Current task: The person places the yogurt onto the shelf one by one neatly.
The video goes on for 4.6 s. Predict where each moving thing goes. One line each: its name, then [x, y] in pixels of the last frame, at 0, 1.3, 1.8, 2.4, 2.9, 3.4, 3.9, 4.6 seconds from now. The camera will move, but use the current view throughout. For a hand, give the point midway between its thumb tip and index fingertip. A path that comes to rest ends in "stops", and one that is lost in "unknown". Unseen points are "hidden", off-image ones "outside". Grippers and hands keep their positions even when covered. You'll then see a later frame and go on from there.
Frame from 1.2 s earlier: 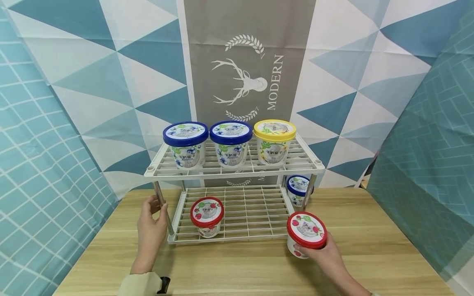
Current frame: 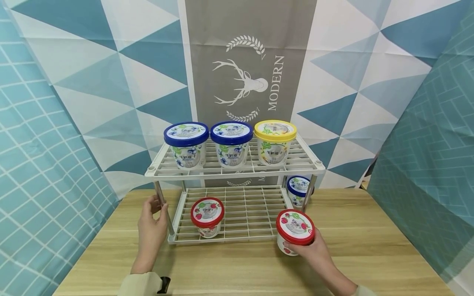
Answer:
yogurt cup with red lid: [295, 233] [285, 228] [283, 228] [280, 229] [278, 228] [277, 226] [274, 225] [271, 223]
right hand: [292, 234] [283, 230] [280, 229] [278, 229] [275, 230] [273, 228] [270, 226] [267, 223]

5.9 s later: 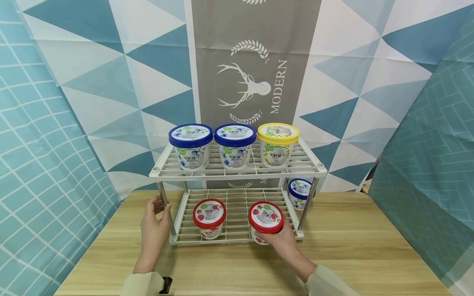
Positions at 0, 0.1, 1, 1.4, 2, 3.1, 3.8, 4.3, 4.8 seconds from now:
yogurt cup with red lid: [265, 223] [264, 223] [259, 221] [258, 221] hidden [250, 219] [247, 219] [246, 218] [243, 217]

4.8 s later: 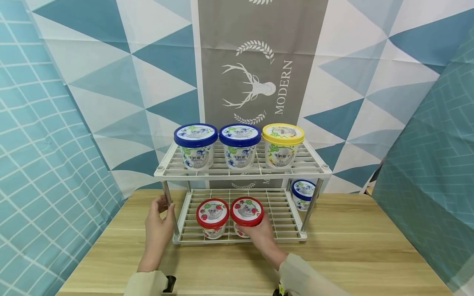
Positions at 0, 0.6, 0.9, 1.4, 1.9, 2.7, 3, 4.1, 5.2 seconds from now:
right hand: [242, 219] [242, 218] [242, 217] [241, 217] [243, 221] [242, 224] [244, 223] [277, 220] [317, 220]

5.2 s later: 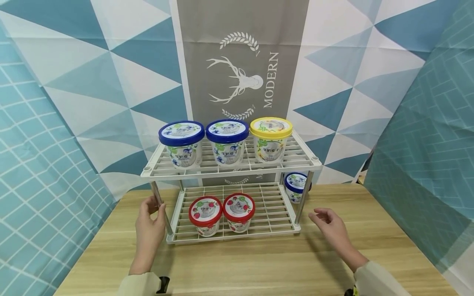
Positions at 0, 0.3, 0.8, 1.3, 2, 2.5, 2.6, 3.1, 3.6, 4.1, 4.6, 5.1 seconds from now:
yogurt cup with blue lid: [296, 187] [296, 187] [296, 187] [296, 187] [296, 187] [296, 187] [296, 187] [296, 188] [296, 187] [297, 188] [298, 189] [306, 190]
right hand: [309, 213] [311, 212] [311, 205] [308, 200] [304, 196] [303, 194] [302, 194] [294, 194] [291, 192] [293, 189] [297, 189] [305, 193]

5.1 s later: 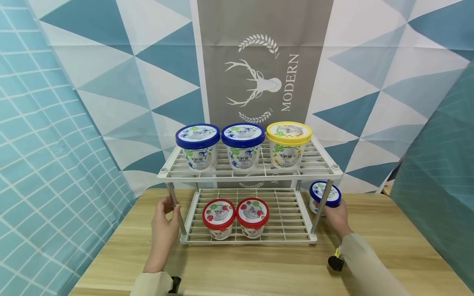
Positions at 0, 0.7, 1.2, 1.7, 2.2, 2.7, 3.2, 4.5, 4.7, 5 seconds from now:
yogurt cup with blue lid: [324, 198] [338, 205] [341, 210] [343, 216] [342, 221] [343, 226] [343, 232] [338, 241] [336, 243] [331, 243]
right hand: [323, 201] [338, 208] [342, 213] [344, 220] [343, 226] [344, 231] [345, 237] [338, 248] [335, 248] [330, 249]

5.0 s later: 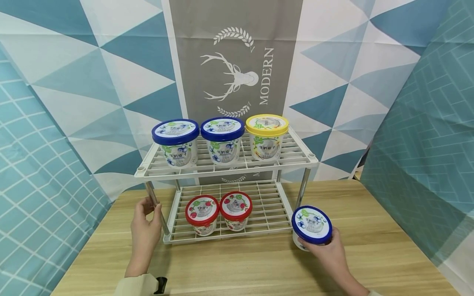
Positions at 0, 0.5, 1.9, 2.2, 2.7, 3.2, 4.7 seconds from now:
yogurt cup with blue lid: [311, 229] [301, 229] [281, 219] [279, 217] [277, 214] [275, 212] [271, 209]
right hand: [310, 234] [300, 234] [280, 223] [278, 220] [277, 217] [275, 214] [270, 212]

